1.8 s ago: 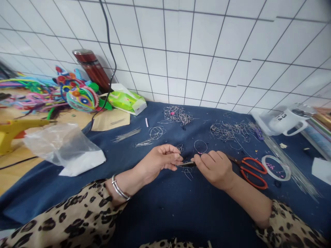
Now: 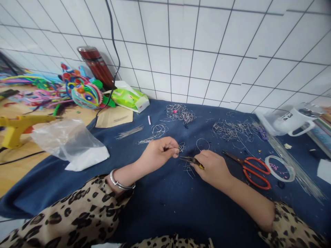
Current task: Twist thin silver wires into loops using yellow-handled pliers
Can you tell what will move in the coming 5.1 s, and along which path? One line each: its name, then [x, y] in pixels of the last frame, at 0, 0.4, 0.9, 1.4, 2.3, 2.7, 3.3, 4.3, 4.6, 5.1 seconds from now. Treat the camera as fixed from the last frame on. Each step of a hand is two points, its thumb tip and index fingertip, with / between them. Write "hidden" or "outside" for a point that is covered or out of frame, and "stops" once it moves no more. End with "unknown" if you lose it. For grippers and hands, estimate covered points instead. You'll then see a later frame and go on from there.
yellow-handled pliers: [192, 160] [191, 164] [189, 164] [189, 164] [189, 166] [190, 170] [191, 169] [189, 165] stops
thin silver wire piece: [179, 156] [179, 162] [180, 163] [180, 163] [179, 161] [180, 163] stops
left hand: [178, 150]/[178, 150] [180, 152]/[179, 151] [181, 154]/[180, 153] [181, 154]/[180, 153] [181, 154]/[181, 154] [181, 157]/[183, 157] [182, 158]/[186, 159] [183, 154]/[182, 151] [182, 155]/[182, 153] [183, 157]/[182, 155]
right hand: [195, 163]/[198, 164] [198, 162]/[196, 158] [196, 163]/[193, 159] [195, 164]/[193, 159] [191, 169]/[196, 170] [188, 174]/[196, 177] [189, 173]/[197, 175] [193, 167]/[197, 168] [196, 167]/[197, 169] [197, 165]/[195, 166]

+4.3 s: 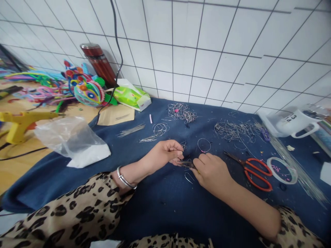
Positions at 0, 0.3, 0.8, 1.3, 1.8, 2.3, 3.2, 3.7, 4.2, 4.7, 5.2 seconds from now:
yellow-handled pliers: [190, 165] [190, 167] [189, 167] [192, 161] [200, 152] [200, 154] [195, 159] [199, 157] [198, 158] [196, 159] [195, 161]
thin silver wire piece: [182, 161] [182, 163] [182, 163] [182, 156] [185, 153] hidden hidden hidden hidden hidden hidden
thin silver wire piece: [188, 178] [188, 178] [188, 178] [188, 178] [188, 178] [191, 180] [181, 160] [186, 155] [185, 156] [183, 158] [182, 159]
left hand: [184, 153]/[183, 151] [183, 155]/[183, 153] [184, 157]/[184, 154] [182, 151]/[183, 151] [184, 156]/[186, 156] [191, 175]/[189, 175] [183, 154]/[183, 156] [184, 152]/[184, 155] [184, 152]/[184, 158] [184, 152]/[182, 158] [183, 151]/[179, 158]
right hand: [194, 167]/[198, 168] [197, 167]/[198, 169] [198, 165]/[196, 166] [195, 165]/[199, 165] [199, 155]/[203, 157] [198, 156]/[201, 156] [200, 161]/[198, 156] [204, 158]/[202, 153] [203, 158]/[201, 154] stops

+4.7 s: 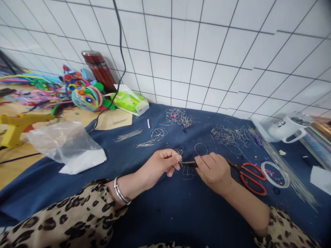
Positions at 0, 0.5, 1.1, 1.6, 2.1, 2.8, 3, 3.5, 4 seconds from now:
yellow-handled pliers: [193, 164] [193, 166] [193, 165] [192, 166] [192, 166] [191, 167] [190, 168] [193, 176] [191, 168]
thin silver wire piece: [180, 163] [179, 164] [180, 164] [179, 165] [179, 165] [179, 165] [178, 165] [184, 175] [179, 165]
left hand: [182, 157]/[180, 163] [180, 155]/[176, 163] [181, 156]/[176, 164] [182, 157]/[176, 165] [182, 157]/[176, 164] [180, 157]/[178, 164] [179, 159]/[178, 166] [178, 171]/[183, 174] [179, 158]/[179, 164]
right hand: [198, 164]/[197, 159] [198, 165]/[197, 160] [198, 165]/[197, 160] [198, 165]/[196, 160] [198, 165]/[196, 161] [197, 166]/[196, 163] [196, 169]/[196, 168] [192, 182]/[199, 182] [192, 172]/[196, 171]

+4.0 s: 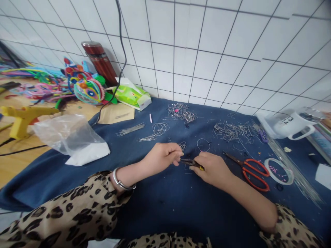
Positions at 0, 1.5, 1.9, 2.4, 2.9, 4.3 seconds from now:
yellow-handled pliers: [193, 163] [188, 166] [189, 166] [189, 168] [191, 169] [200, 153]
thin silver wire piece: [182, 159] [180, 166] [179, 165] [181, 163] [184, 165] hidden
left hand: [182, 153]/[181, 158] [185, 157]/[180, 164] [184, 156]/[180, 162] [182, 156]/[181, 161] [180, 163]/[182, 163] [192, 164]/[191, 159]
right hand: [194, 166]/[198, 166] [195, 166]/[192, 161] [195, 165]/[194, 163] [196, 168]/[197, 172] [190, 171]/[196, 173] [199, 156]/[201, 159]

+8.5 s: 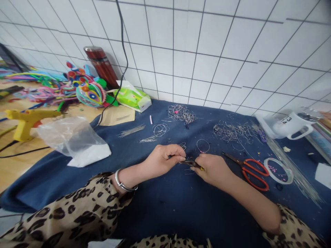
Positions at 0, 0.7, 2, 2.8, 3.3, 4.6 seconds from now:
yellow-handled pliers: [194, 164] [193, 161] [190, 165] [190, 166] [193, 166] [204, 151]
left hand: [182, 157]/[184, 160] [180, 152]/[181, 155] [183, 154]/[181, 157] [181, 155]/[182, 157] [182, 162]/[185, 159] [194, 167]/[195, 163]
right hand: [194, 168]/[199, 168] [194, 165]/[199, 166] [197, 163]/[194, 160] [192, 168]/[196, 169] [190, 170]/[198, 171] [201, 153]/[207, 157]

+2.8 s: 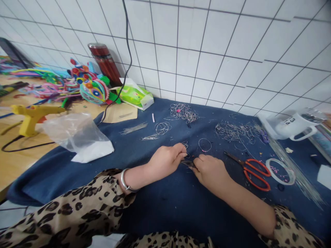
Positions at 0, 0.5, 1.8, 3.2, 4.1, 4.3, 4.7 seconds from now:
yellow-handled pliers: [192, 165] [195, 165] [207, 149] [198, 159] stops
thin silver wire piece: [191, 170] [191, 170] [191, 170] [182, 156] stops
left hand: [183, 153]/[184, 155] [185, 160]/[188, 157] [196, 165]/[197, 161] [186, 147]/[182, 154] stops
right hand: [194, 167]/[198, 168] [192, 168]/[200, 170] [203, 152]/[209, 156] [203, 159]/[202, 155] stops

